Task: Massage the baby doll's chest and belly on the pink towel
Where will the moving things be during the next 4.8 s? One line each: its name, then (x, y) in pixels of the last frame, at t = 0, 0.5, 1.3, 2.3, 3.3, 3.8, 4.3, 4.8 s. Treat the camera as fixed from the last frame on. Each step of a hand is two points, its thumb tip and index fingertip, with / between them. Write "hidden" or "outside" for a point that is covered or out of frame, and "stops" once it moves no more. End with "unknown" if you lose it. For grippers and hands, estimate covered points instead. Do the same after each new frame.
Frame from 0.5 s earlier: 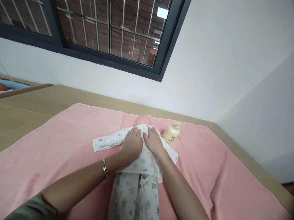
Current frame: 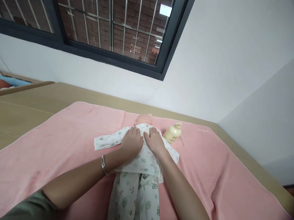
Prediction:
right hand: (145, 132)/(148, 129) (145, 136)/(146, 135) (145, 133)/(148, 126) (145, 135)/(143, 130) (149, 132)/(150, 129) (148, 132)/(150, 128) (147, 134)/(150, 128) (148, 132)/(148, 130)

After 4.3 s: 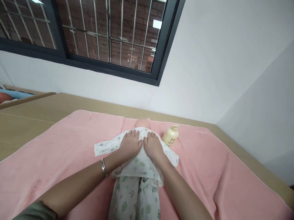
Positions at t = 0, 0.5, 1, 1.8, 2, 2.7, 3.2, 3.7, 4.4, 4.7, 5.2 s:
right hand: (145, 137)/(148, 132) (146, 135)/(146, 133) (145, 136)/(144, 137) (144, 137)/(144, 132) (145, 137)/(143, 133) (144, 138)/(142, 132) (144, 138)/(143, 132) (144, 135)/(146, 130) (144, 136)/(146, 132) stops

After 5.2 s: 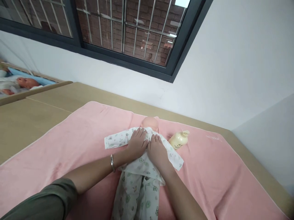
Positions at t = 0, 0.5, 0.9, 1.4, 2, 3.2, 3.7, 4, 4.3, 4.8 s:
right hand: (150, 142)/(153, 135) (151, 141)/(152, 135) (151, 141)/(151, 136) (151, 142)/(151, 135) (151, 136)/(154, 130) (150, 139)/(153, 132) (151, 140)/(154, 133) (153, 135)/(155, 132) (150, 141)/(153, 134) (151, 137)/(155, 132)

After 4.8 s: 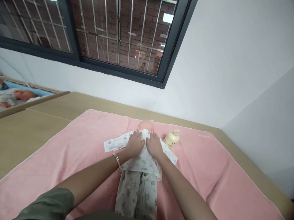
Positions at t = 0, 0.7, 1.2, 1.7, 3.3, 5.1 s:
baby doll in white patterned pajamas: (142, 158) (142, 158) (143, 156) (142, 155) (144, 151) (144, 151)
left hand: (142, 139)/(141, 133) (142, 139)/(143, 134) (140, 138)/(142, 133) (139, 138)/(141, 133) (152, 134)/(157, 136) unknown
right hand: (148, 137)/(151, 133) (148, 140)/(149, 134) (148, 136)/(148, 129) (145, 138)/(145, 132) (171, 130)/(172, 130) (155, 150)/(160, 129)

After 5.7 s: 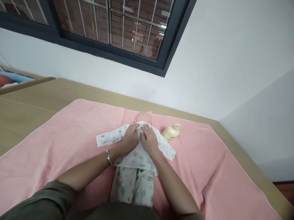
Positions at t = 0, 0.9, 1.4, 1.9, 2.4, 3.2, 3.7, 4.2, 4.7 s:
right hand: (143, 133)/(141, 127) (137, 137)/(136, 129) (142, 134)/(145, 127) (143, 134)/(145, 127) (144, 131)/(146, 125) (144, 131)/(146, 124) (144, 132)/(145, 126) (143, 135)/(144, 129) (143, 134)/(145, 129)

